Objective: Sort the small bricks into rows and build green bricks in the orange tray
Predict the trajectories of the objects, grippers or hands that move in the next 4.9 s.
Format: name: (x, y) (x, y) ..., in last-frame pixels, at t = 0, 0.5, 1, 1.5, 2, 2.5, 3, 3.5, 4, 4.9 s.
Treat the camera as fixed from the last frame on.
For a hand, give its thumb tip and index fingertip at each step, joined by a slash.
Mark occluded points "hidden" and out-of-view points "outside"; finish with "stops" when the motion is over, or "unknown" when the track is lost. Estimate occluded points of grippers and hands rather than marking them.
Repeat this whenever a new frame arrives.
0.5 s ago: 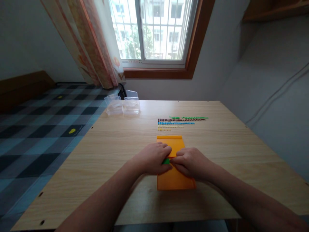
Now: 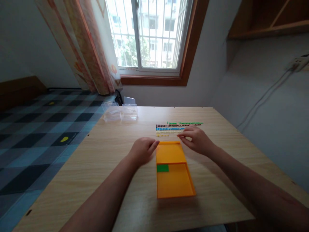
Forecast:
pinch of small green bricks: (169, 123) (169, 123) (169, 123) (168, 123) (168, 123) (168, 123) hidden hidden hidden (176, 177)
left hand: (158, 142)/(152, 151) (159, 143)/(154, 153) (159, 143)/(154, 151) (158, 143)/(154, 149) (157, 143)/(154, 150) (157, 143)/(154, 150) (157, 143)/(154, 150) (157, 143)/(154, 150) (158, 143)/(155, 149) (162, 150)/(155, 155)
right hand: (181, 137)/(177, 137) (171, 121)/(170, 120) (170, 123)/(170, 122) (169, 123)/(168, 122) (168, 124)/(167, 124) (168, 124)/(168, 123) (168, 124)/(167, 123) (167, 123)/(167, 123) (167, 123)/(166, 123) (180, 179)/(182, 179)

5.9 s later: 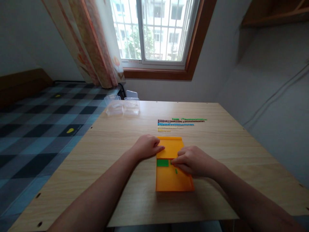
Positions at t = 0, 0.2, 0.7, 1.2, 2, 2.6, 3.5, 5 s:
pinch of small green bricks: (176, 171) (176, 171) (176, 171) (176, 171) (170, 162) (170, 162) (170, 161) hidden
left hand: (163, 147)/(154, 150) (163, 148)/(154, 150) (163, 148)/(155, 150) (163, 148)/(154, 150) (163, 149)/(155, 150) (163, 148)/(155, 150) (163, 148)/(154, 150) (160, 137)/(150, 143)
right hand: (175, 164)/(175, 168) (175, 165)/(177, 169) (176, 164)/(178, 169) (178, 165)/(179, 170) (176, 164)/(175, 167) (177, 164)/(181, 170) (176, 162)/(179, 168) (172, 118)/(173, 119)

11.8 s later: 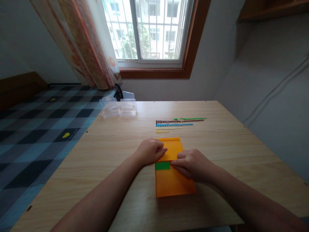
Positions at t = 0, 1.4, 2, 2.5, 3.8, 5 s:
pinch of small green bricks: (175, 119) (175, 119) (175, 120) (175, 121) (171, 165) (171, 164)
left hand: (165, 150)/(157, 155) (154, 133)/(147, 141) (155, 134)/(148, 142) (156, 135)/(150, 143) (165, 144)/(158, 152) (169, 173)/(162, 166)
right hand: (175, 166)/(177, 169) (178, 116)/(177, 117) (173, 118)/(173, 118) (175, 123)/(175, 124) (175, 167)/(175, 171) (177, 168)/(178, 172)

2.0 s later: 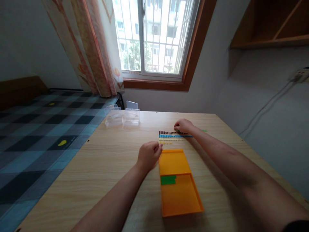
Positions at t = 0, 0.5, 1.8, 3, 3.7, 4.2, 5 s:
pinch of small green bricks: (179, 132) (180, 133) (177, 179) (177, 178) (178, 177) hidden hidden
left hand: (160, 145)/(154, 154) (162, 146)/(155, 155) (171, 156)/(164, 164) (175, 188)/(168, 180) (177, 180)/(166, 177) (153, 142)/(152, 153) (149, 140)/(147, 150)
right hand: (176, 129)/(175, 129) (180, 135)/(179, 136) (182, 181)/(181, 185) (183, 182)/(184, 187) (182, 181)/(184, 186) (190, 143)/(189, 144) (180, 129)/(179, 129)

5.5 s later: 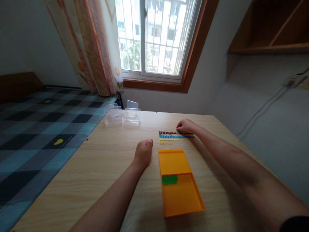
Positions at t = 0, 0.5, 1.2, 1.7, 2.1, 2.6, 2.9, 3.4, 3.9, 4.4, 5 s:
pinch of small green bricks: (182, 138) (185, 148) (182, 166) (179, 181) (178, 180) hidden hidden hidden hidden hidden hidden
pinch of small green bricks: hidden hidden (182, 132) (182, 132) (182, 132) (182, 132) (182, 132) (184, 133) (185, 135) (184, 153) (183, 181)
left hand: (151, 139)/(149, 149) (157, 143)/(153, 153) (159, 144)/(154, 154) (159, 144)/(154, 154) (160, 144)/(154, 154) (158, 143)/(153, 152) (159, 143)/(152, 151) (159, 144)/(153, 152) (159, 143)/(153, 152) (159, 143)/(152, 152) (164, 149)/(156, 157)
right hand: (178, 130)/(177, 130) (186, 148)/(184, 149) (186, 187)/(185, 191) (184, 184)/(182, 188) (183, 183)/(181, 187) (191, 156)/(187, 156) (188, 132)/(187, 132) (181, 131)/(180, 132) (185, 137)/(185, 139) (185, 180)/(187, 185) (188, 184)/(187, 187)

